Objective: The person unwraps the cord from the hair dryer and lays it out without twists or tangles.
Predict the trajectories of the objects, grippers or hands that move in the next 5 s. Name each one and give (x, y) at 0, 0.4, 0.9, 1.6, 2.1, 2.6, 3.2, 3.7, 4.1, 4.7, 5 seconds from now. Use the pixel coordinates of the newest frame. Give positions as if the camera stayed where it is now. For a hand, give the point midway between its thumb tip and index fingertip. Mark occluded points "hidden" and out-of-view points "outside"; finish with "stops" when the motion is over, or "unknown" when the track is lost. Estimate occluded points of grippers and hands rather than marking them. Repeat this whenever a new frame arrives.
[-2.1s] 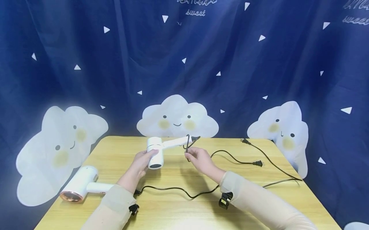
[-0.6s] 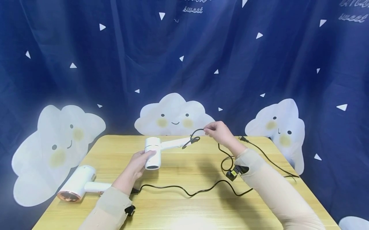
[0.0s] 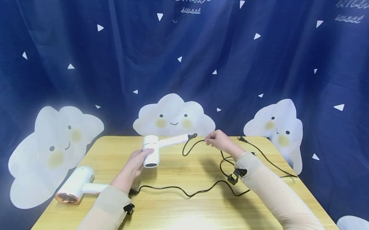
small white hair dryer: (153, 148) (152, 147) (147, 148) (139, 149) (132, 153) (124, 157) (118, 159) (116, 160) (116, 162) stops
black hair dryer power cord: (221, 151) (221, 153) (217, 151) (219, 147) (225, 139) (230, 135) (232, 136) (230, 144) (226, 149) (226, 153) (226, 155)
left hand: (151, 151) (149, 149) (145, 150) (137, 151) (129, 154) (122, 158) (114, 161) (113, 163) stops
right hand: (205, 141) (205, 148) (205, 152) (206, 151) (213, 143) (220, 137) (227, 139) (226, 147) (224, 151) (225, 154) (225, 156)

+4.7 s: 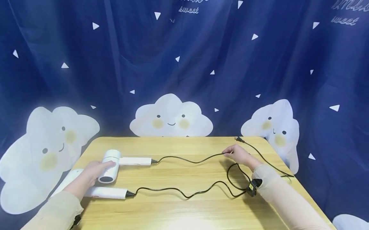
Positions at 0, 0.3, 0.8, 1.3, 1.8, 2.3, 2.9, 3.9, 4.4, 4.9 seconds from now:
right hand: (223, 155) (223, 157) (224, 160) (228, 165) (233, 173) (239, 174) (246, 166) (258, 148) (260, 146) (261, 151)

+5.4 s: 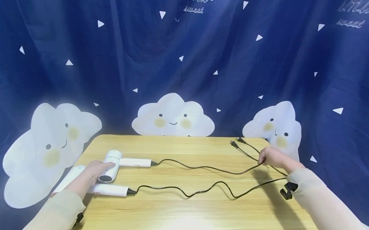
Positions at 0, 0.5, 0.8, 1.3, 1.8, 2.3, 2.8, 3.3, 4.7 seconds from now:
left hand: (109, 166) (107, 163) (106, 162) (106, 162) (104, 161) (103, 161) (102, 161) (105, 156) (133, 147)
right hand: (262, 165) (261, 175) (260, 175) (259, 172) (257, 172) (260, 174) (262, 171) (261, 165) (245, 145)

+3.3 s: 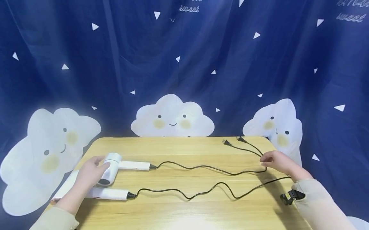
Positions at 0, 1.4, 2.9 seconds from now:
left hand: (104, 160) (131, 151) unknown
right hand: (261, 165) (245, 146) unknown

